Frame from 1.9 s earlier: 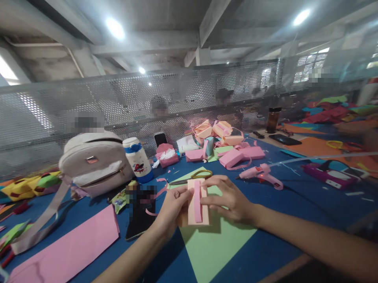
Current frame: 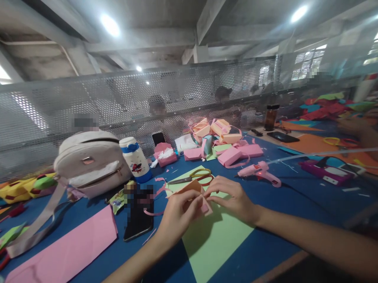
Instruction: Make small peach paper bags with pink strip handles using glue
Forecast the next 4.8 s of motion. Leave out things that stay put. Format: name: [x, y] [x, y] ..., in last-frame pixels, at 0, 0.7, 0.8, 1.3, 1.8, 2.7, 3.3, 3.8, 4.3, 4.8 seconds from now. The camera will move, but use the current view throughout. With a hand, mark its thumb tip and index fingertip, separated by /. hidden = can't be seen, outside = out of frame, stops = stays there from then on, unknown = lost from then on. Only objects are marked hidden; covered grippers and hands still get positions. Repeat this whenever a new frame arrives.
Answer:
peach paper bag with pink band: [195, 197] [193, 200] [193, 200] [193, 199] [192, 198] [193, 197] [190, 193] [189, 191] stops
left hand: [204, 196]/[206, 207] [205, 199]/[203, 215] [204, 199]/[204, 216] [206, 199]/[208, 220] [207, 201]/[210, 219] [207, 198]/[206, 215] [207, 200]/[213, 206] [206, 195]/[209, 208] [209, 198]/[213, 206] [207, 199]/[212, 202]
right hand: [207, 200]/[204, 197] [208, 203]/[203, 204] [209, 203]/[203, 205] [208, 203]/[203, 204] [208, 202]/[205, 205] [210, 202]/[206, 206] [209, 201]/[208, 202] [208, 201]/[207, 200] [208, 199]/[208, 201] [207, 199]/[207, 198]

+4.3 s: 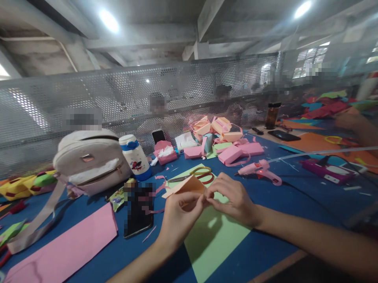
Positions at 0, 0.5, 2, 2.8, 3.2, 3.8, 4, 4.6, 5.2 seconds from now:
peach paper bag with pink band: [188, 189] [187, 189] [190, 191] [186, 183] [185, 187] [185, 187] [184, 188] [193, 202] [199, 212]
left hand: [209, 196]/[213, 204] [207, 196]/[212, 200] [196, 194]/[204, 187] [204, 200]/[207, 205] [254, 277]/[229, 279] [166, 175]/[165, 181] [175, 180]/[179, 177] [193, 199]/[193, 197] [194, 197]/[196, 176]
right hand: [209, 197]/[208, 199] [207, 197]/[207, 196] [212, 183]/[216, 190] [204, 192]/[204, 197] [205, 194]/[204, 200] [205, 189]/[202, 195] [205, 190]/[196, 183] [202, 198]/[195, 186] [202, 202]/[198, 199]

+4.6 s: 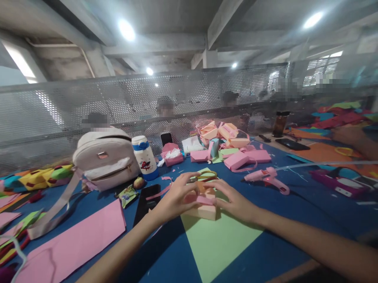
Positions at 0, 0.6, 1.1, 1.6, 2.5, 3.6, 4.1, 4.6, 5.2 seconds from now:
peach paper bag with pink band: [200, 204] [206, 213] [205, 180] [213, 190] [212, 192] [211, 200] [213, 193] [212, 189] [207, 185]
left hand: [200, 201]/[200, 199] [201, 198]/[204, 178] [206, 190]/[201, 177] [209, 203]/[210, 187] [216, 203]/[213, 187] [209, 210]/[205, 180] [205, 193]/[203, 180] [201, 187]/[199, 178] [197, 186]/[195, 177]
right hand: [209, 200]/[202, 188] [209, 204]/[205, 201] [211, 193]/[212, 191] [211, 203]/[208, 196] [213, 197]/[212, 199] [209, 199]/[208, 202] [209, 196]/[205, 197] [208, 190]/[215, 202] [221, 182]/[215, 181]

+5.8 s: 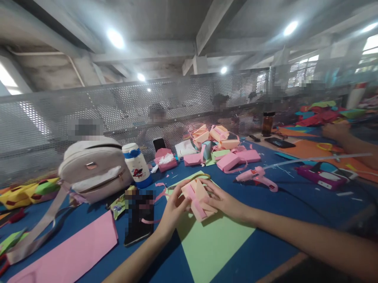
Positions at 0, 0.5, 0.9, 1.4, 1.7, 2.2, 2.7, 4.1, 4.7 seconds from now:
peach paper bag with pink band: [200, 198] [201, 199] [202, 199] [200, 195] [202, 209] [206, 213] [204, 212] [206, 211] [204, 208]
left hand: [194, 194]/[192, 181] [197, 201]/[193, 183] [201, 204]/[194, 181] [201, 205]/[191, 182] [201, 206]/[196, 193] [204, 208]/[194, 184] [201, 206]/[204, 190] [178, 189]/[178, 192] [187, 194]/[185, 198]
right hand: [203, 199]/[197, 178] [205, 194]/[199, 175] [204, 200]/[197, 178] [205, 190]/[196, 185] [202, 207]/[195, 203] [206, 191]/[198, 186] [203, 200]/[197, 191] [218, 176]/[223, 186] [215, 179]/[220, 190]

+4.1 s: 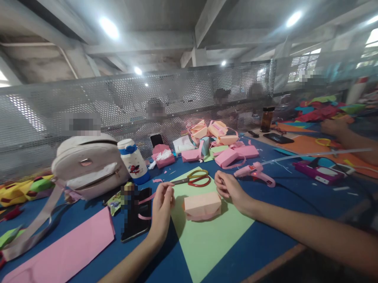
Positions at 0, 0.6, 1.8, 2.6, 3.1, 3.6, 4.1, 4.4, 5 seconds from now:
peach paper bag with pink band: [203, 207] [200, 204] [200, 197] [199, 197] [197, 199] [194, 206] [193, 204] [192, 206] [191, 202]
left hand: [175, 185]/[174, 188] [184, 190]/[181, 194] [184, 207]/[182, 202] [198, 213]/[196, 185] [202, 211]/[197, 182] [200, 222]/[204, 202] [201, 223]/[202, 210] [192, 211]/[197, 217] [194, 209]/[200, 194]
right hand: [215, 172]/[220, 183] [212, 175]/[217, 186] [220, 182]/[220, 190] [212, 192]/[204, 188] [202, 189]/[196, 184] [203, 194]/[194, 188] [203, 192]/[196, 190] [204, 188]/[200, 191] [203, 200]/[194, 188]

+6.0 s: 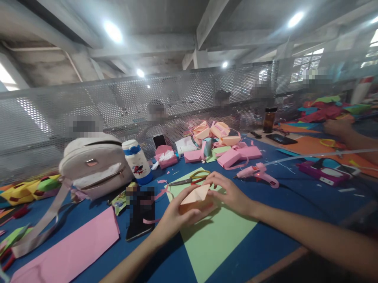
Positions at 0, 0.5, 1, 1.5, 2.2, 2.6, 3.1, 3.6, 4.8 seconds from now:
peach paper bag with pink band: [197, 204] [206, 211] [200, 208] [205, 203] [201, 212] [203, 216] stops
long thin pink paper strip: [161, 194] [161, 194] [161, 194] [168, 193] [173, 197] [196, 186] [194, 188] [188, 185] [173, 186]
left hand: [200, 207]/[201, 188] [193, 192]/[188, 213] [192, 193]/[194, 203] [166, 189]/[161, 195] [186, 190]/[188, 185] [193, 203]/[199, 182] [198, 209]/[194, 178] [186, 191]/[188, 177] [173, 181]/[176, 178]
right hand: [207, 192]/[202, 190] [207, 183]/[221, 193] [205, 190]/[211, 194] [209, 183]/[209, 184] [216, 191]/[208, 193] [211, 196]/[197, 192] [207, 193]/[198, 192] [210, 185]/[207, 189] [217, 195]/[199, 183]

